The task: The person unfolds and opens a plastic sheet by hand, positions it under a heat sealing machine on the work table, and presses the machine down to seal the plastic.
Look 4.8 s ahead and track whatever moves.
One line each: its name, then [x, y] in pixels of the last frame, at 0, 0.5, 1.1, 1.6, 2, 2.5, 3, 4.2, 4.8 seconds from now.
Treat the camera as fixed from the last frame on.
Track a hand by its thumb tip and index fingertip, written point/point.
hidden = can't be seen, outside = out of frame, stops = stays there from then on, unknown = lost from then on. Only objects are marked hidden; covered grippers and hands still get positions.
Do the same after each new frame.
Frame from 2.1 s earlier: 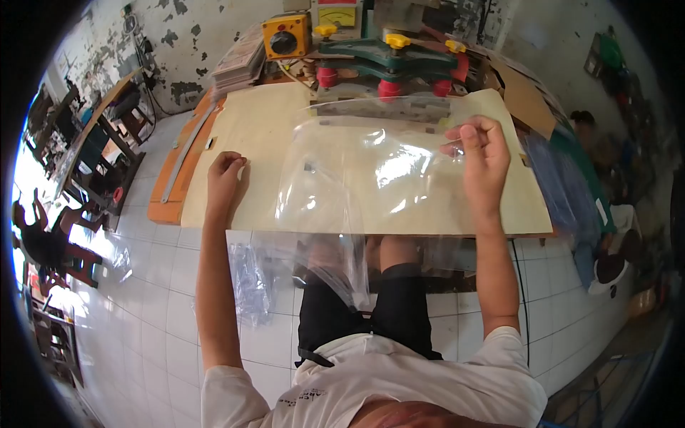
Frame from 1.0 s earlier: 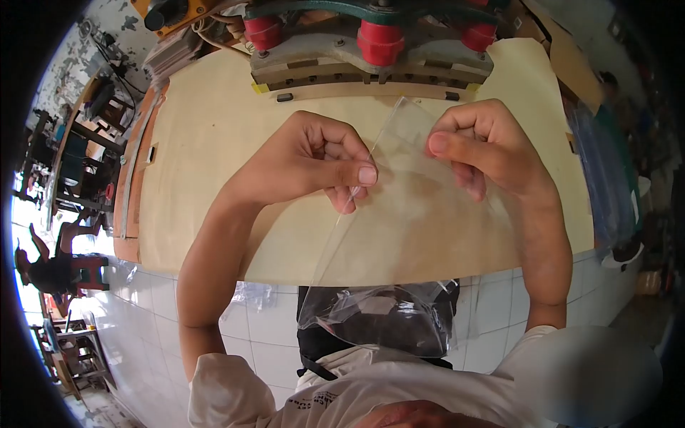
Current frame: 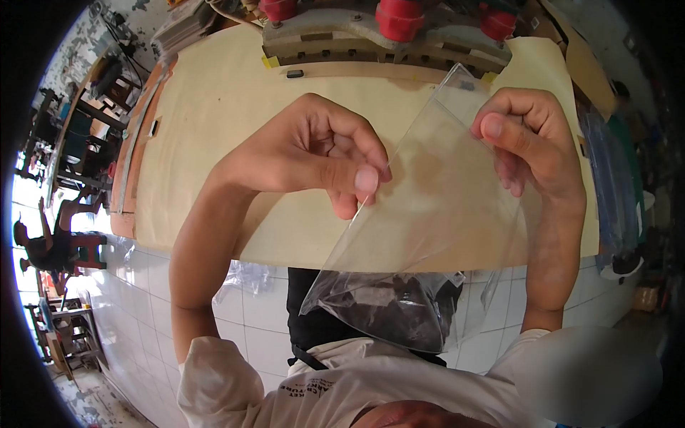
clear plastic sheet: [420, 219] [414, 223] [410, 251] [401, 298] [467, 392] [455, 395] [435, 344] [380, 369] [376, 380]
left hand: [372, 180]/[374, 175] [376, 189]/[377, 187] [379, 152]/[376, 154] [387, 197]/[388, 194] [357, 338]/[362, 322] [309, 374]/[309, 354] [313, 354]/[325, 331] [298, 319]/[305, 302] [363, 341]/[369, 321]
right hand: [485, 120]/[478, 137] [472, 136]/[467, 152] [432, 180]/[434, 190] [453, 173]/[444, 197] unknown

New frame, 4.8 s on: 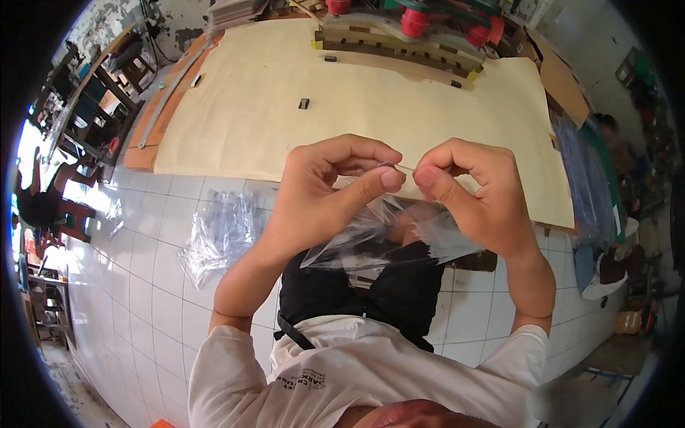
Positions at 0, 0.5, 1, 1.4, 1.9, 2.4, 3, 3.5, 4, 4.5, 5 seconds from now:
clear plastic sheet: [396, 225] [404, 235] [369, 235] [360, 244] [373, 247] [401, 250] [376, 221] [385, 203] [390, 210] [390, 212] [379, 243]
left hand: [389, 170]/[393, 162] [407, 188]/[406, 174] outside outside [432, 372]/[460, 343] [404, 207]/[399, 204] [293, 151]/[300, 156] [260, 140]/[268, 146] [252, 147]/[256, 157] [250, 154]/[257, 161] [361, 214]/[358, 201]
right hand: [422, 178]/[425, 173] [424, 179]/[430, 184] [395, 162]/[406, 166] [401, 188]/[413, 194] [395, 188]/[401, 190] [414, 194]/[421, 193] [480, 210]/[484, 205] [505, 182]/[500, 176] [501, 182]/[495, 186] [504, 181]/[498, 188] [387, 205]/[393, 186]

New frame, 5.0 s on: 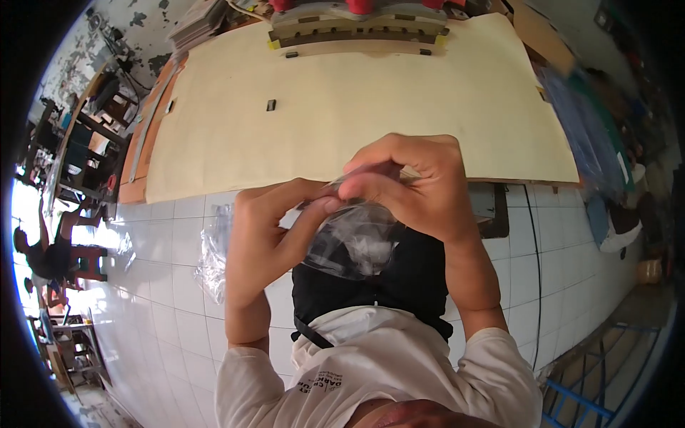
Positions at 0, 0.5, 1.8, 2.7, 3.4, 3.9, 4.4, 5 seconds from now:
clear plastic sheet: [351, 233] [359, 216] [343, 193] [311, 195] [310, 216] [307, 213] [293, 203] [302, 234]
left hand: [331, 206]/[326, 193] [332, 182]/[333, 175] [339, 107]/[331, 134] [212, 126]/[211, 130] [158, 156]/[102, 130] [254, 192]/[253, 163] [233, 205]/[230, 171] [436, 303]/[423, 296]
right hand: [347, 193]/[352, 171] [395, 211]/[397, 182] [413, 207]/[394, 156] [332, 136]/[327, 52] [367, 128]/[379, 116] [351, 155]/[368, 116] [400, 226]/[409, 202] [246, 145]/[307, 230]

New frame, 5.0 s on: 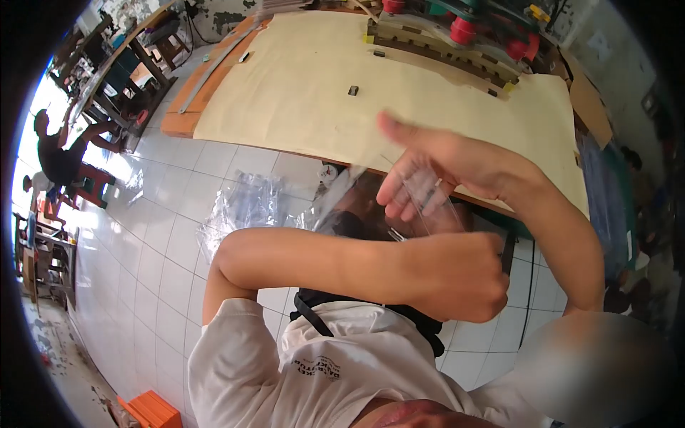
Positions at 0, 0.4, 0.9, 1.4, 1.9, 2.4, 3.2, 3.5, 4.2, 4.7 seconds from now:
clear plastic sheet: [385, 203] [388, 204] [429, 221] [442, 240] [455, 245] [485, 214] [501, 233] [495, 241] [489, 254] [491, 266]
left hand: [470, 299]/[464, 288] [459, 326]/[474, 317] [366, 179]/[377, 153] [409, 170]/[408, 191] [413, 161]/[415, 172] [404, 216]/[428, 175] [401, 202]/[412, 184] [414, 226]/[437, 202] [434, 232]/[445, 190] [466, 230]/[467, 190]
right hand: [381, 107]/[386, 203] [426, 171]/[411, 198] [564, 239]/[524, 233] [595, 230]/[562, 232] [603, 233]/[571, 238] [607, 158]/[587, 164] [646, 172]/[629, 178] [598, 129]/[584, 131] [590, 136]/[591, 123] [511, 313]/[568, 252]

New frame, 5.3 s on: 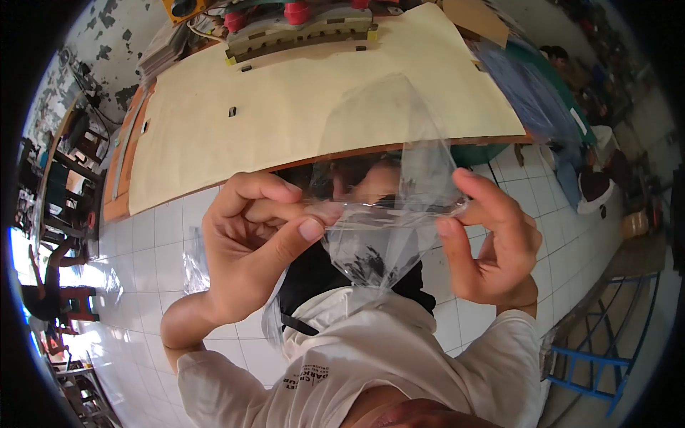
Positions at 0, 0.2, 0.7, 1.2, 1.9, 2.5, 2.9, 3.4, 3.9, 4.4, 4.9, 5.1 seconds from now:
clear plastic sheet: [380, 214] [383, 214] [367, 217] [364, 200] [338, 235] [337, 219] [313, 188] [287, 174] [270, 199] [243, 199] [237, 209] [253, 227]
left hand: [308, 228]/[287, 190] [309, 226]/[295, 184] [304, 222]/[276, 172] [308, 241]/[310, 220] [317, 308]/[319, 295] [247, 272]/[243, 266] [219, 175]/[223, 168] [202, 182]/[206, 166] [218, 193]/[213, 193] [140, 217]/[150, 227] [241, 252]/[181, 209] [227, 235]/[216, 223]
right hand: [449, 222]/[467, 167] [441, 218]/[457, 176] [430, 222]/[441, 182] [430, 215]/[430, 191] [427, 257]/[421, 240] [406, 89]/[396, 87] [437, 32]/[437, 48] [373, 60]/[387, 63] [257, 171]/[242, 119] [350, 173]/[351, 165] [244, 213]/[246, 202] [235, 221]/[236, 209]

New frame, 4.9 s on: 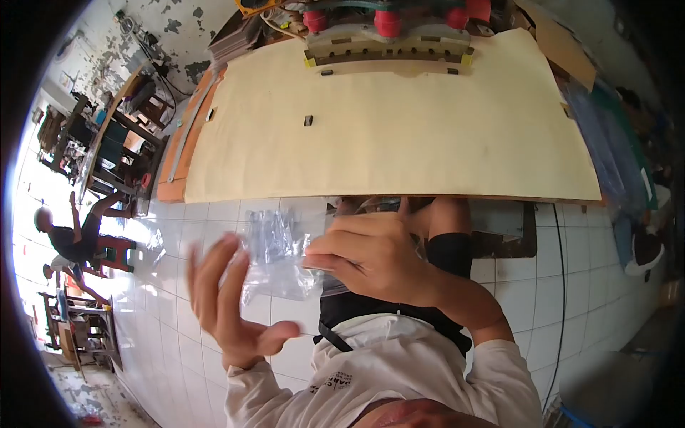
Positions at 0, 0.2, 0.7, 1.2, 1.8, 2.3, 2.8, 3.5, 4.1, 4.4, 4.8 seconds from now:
clear plastic sheet: [305, 257] [319, 273] [300, 272] [303, 266] [316, 283] [363, 270] [328, 212] [401, 246] [402, 237] [397, 234] [392, 234]
left hand: [305, 309]/[243, 253] [289, 273]/[279, 262] [198, 284]/[187, 272] [123, 279]/[110, 257] [179, 209]/[171, 196] [340, 149]/[331, 131] [254, 90]/[250, 78] [250, 133]/[254, 132] [293, 155]/[291, 142] [284, 150]/[275, 128] [290, 145]/[275, 122]
right hand: [312, 262]/[317, 252] [301, 266]/[304, 254] [410, 259]/[402, 254] [506, 230]/[513, 226] [548, 113]/[536, 111] [439, 146]/[421, 177] [451, 253]/[435, 239] [538, 158]/[524, 163] [539, 160]/[530, 170] [530, 147]/[520, 157] [526, 150]/[516, 158]

